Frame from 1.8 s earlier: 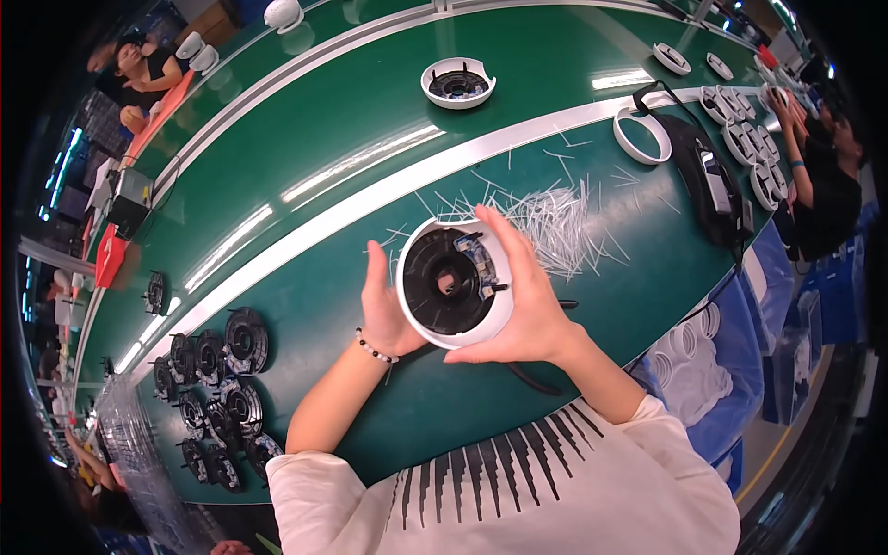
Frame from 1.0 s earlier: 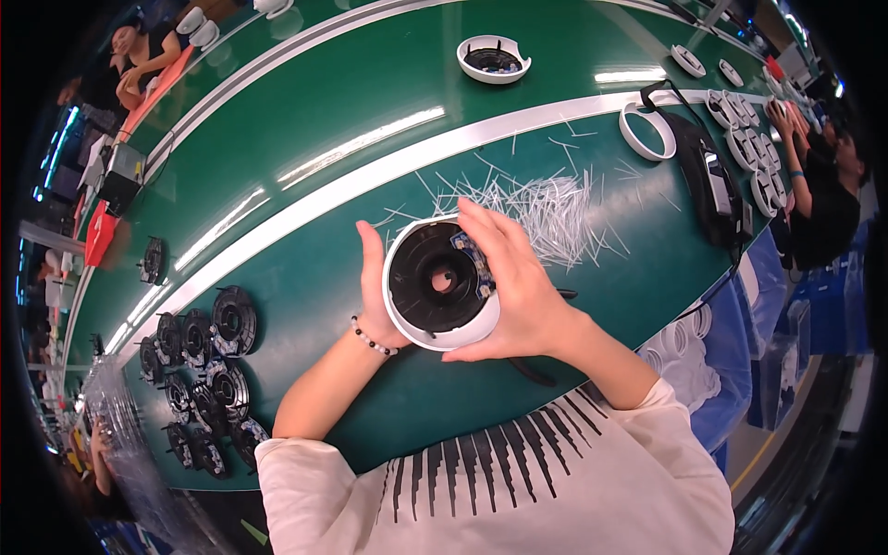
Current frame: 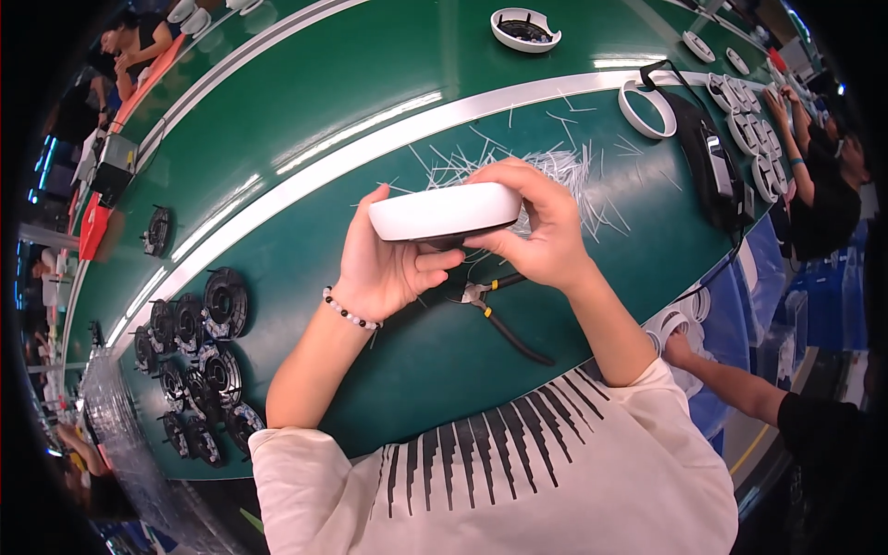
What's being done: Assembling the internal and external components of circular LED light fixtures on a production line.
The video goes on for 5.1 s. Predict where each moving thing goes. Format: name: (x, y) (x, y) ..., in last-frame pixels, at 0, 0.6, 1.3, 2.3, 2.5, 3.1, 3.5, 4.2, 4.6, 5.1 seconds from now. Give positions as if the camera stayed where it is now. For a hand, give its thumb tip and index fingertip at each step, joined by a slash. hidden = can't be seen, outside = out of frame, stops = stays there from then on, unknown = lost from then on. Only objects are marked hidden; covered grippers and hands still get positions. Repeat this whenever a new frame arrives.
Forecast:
white ring housing: (445, 212) (460, 206) (381, 171) (637, 26) stops
black round base with circuit board: (447, 237) (462, 238) (389, 191) (637, 27) stops
white ring housing: (647, 110) (647, 110) (647, 110) (651, 100) (495, 236) (464, 323) (483, 206) (415, 244) (399, 250) (405, 238)
black round base with circuit board: (158, 230) (158, 230) (158, 230) (158, 230) (174, 176) (287, 150) (430, 205) (408, 244) (411, 246) (406, 241)
left hand: (385, 188)/(454, 200) (433, 246)/(405, 183) (382, 199)/(348, 165) (202, 152)/(179, 144) (218, 184)/(195, 178) (293, 143)/(312, 131) (446, 235)/(406, 176) (351, 207)/(414, 187) (333, 208)/(404, 174) (342, 207)/(400, 175)
right hand: (467, 240)/(470, 187) (495, 238)/(497, 171) (488, 264)/(524, 169) (649, 126)/(653, 127) (542, 310)/(539, 304) (490, 358)/(465, 249) (469, 256)/(533, 153) (414, 312)/(461, 164) (410, 318)/(439, 163) (419, 313)/(459, 145)

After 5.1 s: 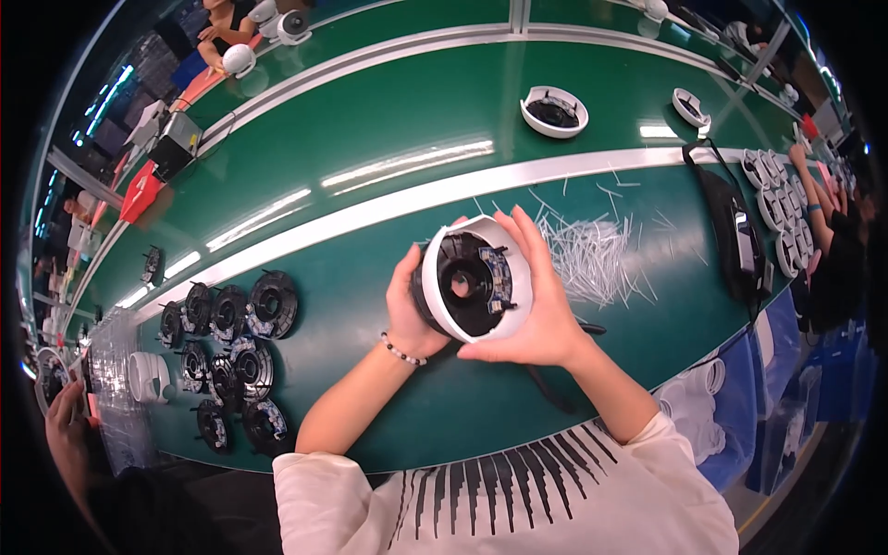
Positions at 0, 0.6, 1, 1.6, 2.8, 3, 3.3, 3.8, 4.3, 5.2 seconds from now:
white ring housing: (476, 279) (465, 285) (455, 281) (459, 284) (434, 166) (431, 137) (549, 221) (518, 277) (510, 292) (408, 133)
black round base with circuit board: (462, 283) (462, 286) (455, 286) (459, 288) (440, 183) (436, 151) (544, 245) (514, 306) (505, 319) (413, 136)
left hand: (413, 243)/(466, 224) (401, 247)/(464, 221) (400, 256)/(453, 231) (424, 258)/(451, 232) (422, 188)/(431, 160) (426, 153)/(426, 129) (536, 250)/(553, 200) (505, 318)/(481, 248) (509, 315)/(494, 269) (411, 151)/(416, 130)
right hand: (468, 347)/(525, 207) (444, 355)/(514, 222) (441, 347)/(491, 219) (430, 339)/(505, 243) (562, 307)/(596, 247) (636, 357)/(665, 326) (582, 277)/(639, 200) (551, 318)/(568, 250) (519, 327)/(546, 270) (726, 276)/(634, 213)

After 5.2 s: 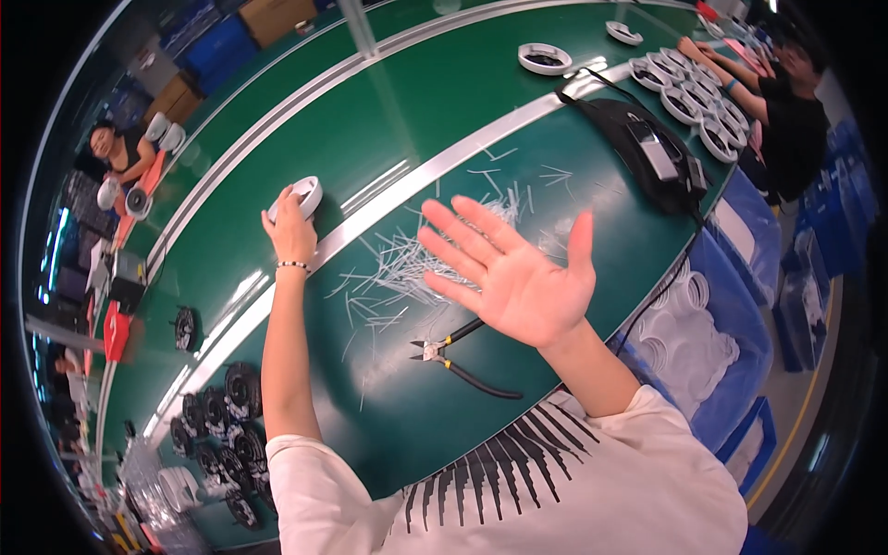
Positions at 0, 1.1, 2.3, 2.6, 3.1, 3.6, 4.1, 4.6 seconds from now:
white ring housing: (296, 201) (424, 120) stops
black round base with circuit board: (300, 203) (425, 121) stops
stack of white rings: hidden (638, 363) (582, 110) stops
stack of white rings: hidden (697, 285) (697, 285) (697, 285) (697, 285) (690, 294) (713, 267) (752, 212)
left hand: (303, 216)/(299, 197) (453, 405)/(440, 370) (447, 437)/(405, 410) (442, 437)/(402, 409) (460, 426)/(435, 384) (469, 441)/(443, 380) (487, 423)/(453, 365) (476, 429)/(446, 378)
right hand: (593, 207)/(454, 198) (608, 368)/(604, 374) (600, 125)/(592, 121) (596, 122)/(602, 121) (729, 281)/(736, 275) (656, 276)/(665, 261) (642, 244)/(656, 235) (777, 259)/(763, 226)

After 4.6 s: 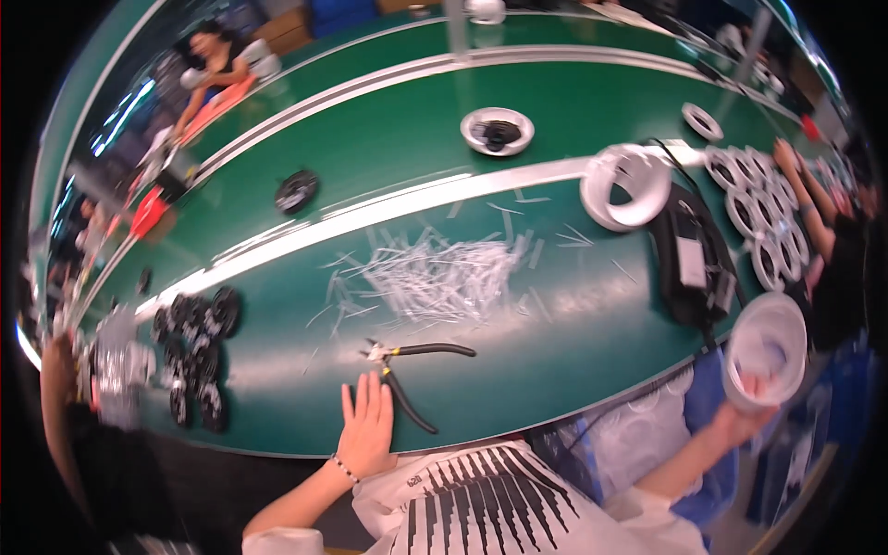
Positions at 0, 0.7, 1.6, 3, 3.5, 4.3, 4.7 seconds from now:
black round base with circuit board: (296, 191) (296, 191) (296, 191) (244, 341) (251, 353) (241, 360) (236, 365)
stack of white rings: (766, 351) (662, 269) (657, 264) (648, 241) (637, 246) (631, 241) (631, 241)
left hand: (393, 445)/(383, 388) (400, 439)/(401, 389) (385, 331)/(354, 258) (261, 366)/(247, 349) (269, 379)/(256, 361) (368, 420)/(326, 381) (408, 433)/(365, 381)
right hand: (770, 411)/(772, 370) (696, 289)/(675, 276) (686, 305)/(681, 293) (634, 279)/(629, 260) (626, 281)/(622, 253) (671, 406)/(683, 397) (577, 437)/(579, 428)

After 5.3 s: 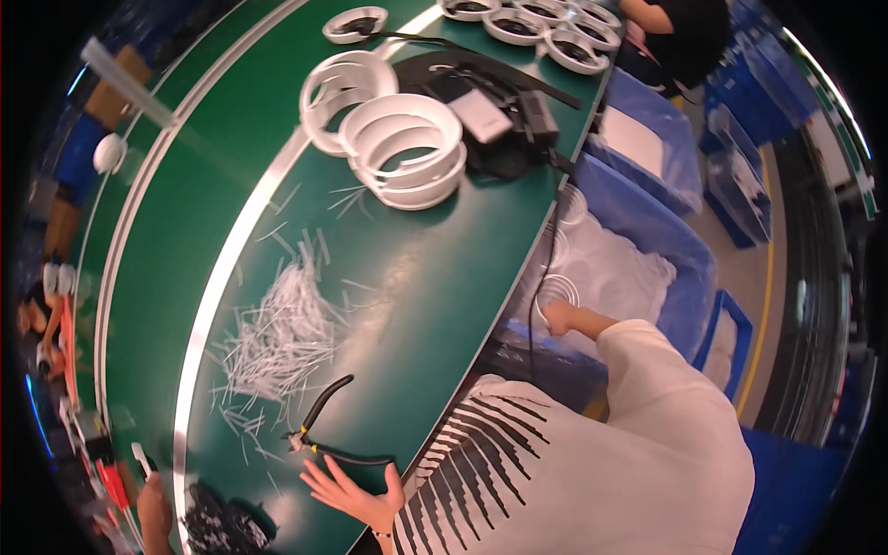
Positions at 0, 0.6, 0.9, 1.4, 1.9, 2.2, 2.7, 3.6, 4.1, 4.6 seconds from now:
stack of white rings: (556, 300) (599, 198) (517, 197) (508, 208) stops
stack of white rings: (555, 250) hidden hidden hidden hidden hidden (613, 236) (279, 160) (296, 171) (296, 171)
left hand: (387, 461)/(323, 453) (380, 463)/(326, 452) (377, 465)/(330, 454) (378, 465)/(328, 452) (383, 464)/(330, 453) (391, 460)/(339, 452) (387, 463)/(332, 456) (373, 473)/(321, 468) (362, 471)/(309, 469) (401, 470)/(321, 447)
right hand: (551, 332)/(548, 323) (633, 226)/(622, 205) (545, 205)/(539, 190) (563, 220)/(575, 200) (563, 266)/(559, 247) (515, 254)/(507, 233) (606, 246)/(616, 215) (314, 154)/(318, 154) (329, 257)/(360, 193) (568, 227)/(577, 203)

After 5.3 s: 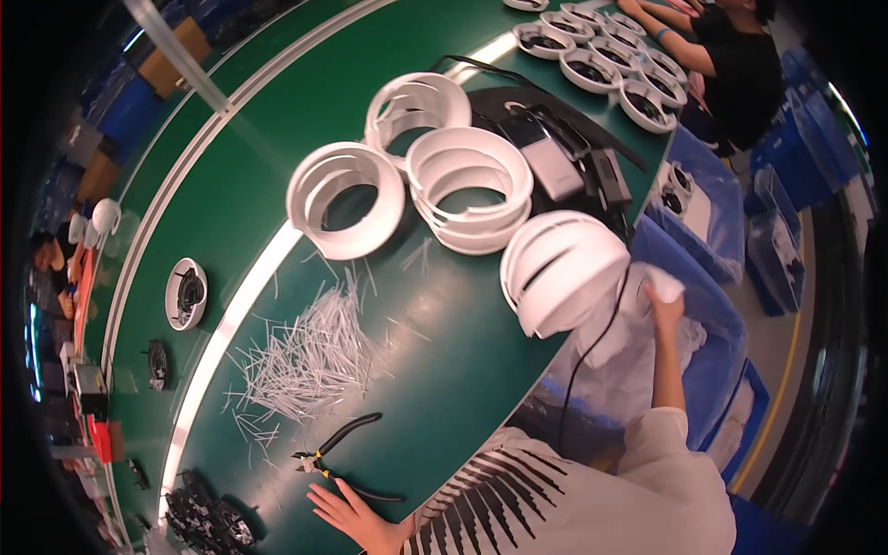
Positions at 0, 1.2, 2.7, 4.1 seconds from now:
stack of white rings: (649, 287) (392, 325) (409, 319) (409, 319)
white foam packing sheet: (624, 361) (624, 361) (650, 425) (553, 473)
left hand: (405, 504)/(334, 476) (387, 519)/(321, 503) (580, 510)/(593, 477) (531, 541)/(561, 526)
right hand: (652, 289)/(676, 283) (455, 387)/(478, 312) (637, 542)/(635, 509) (570, 461)/(602, 398)

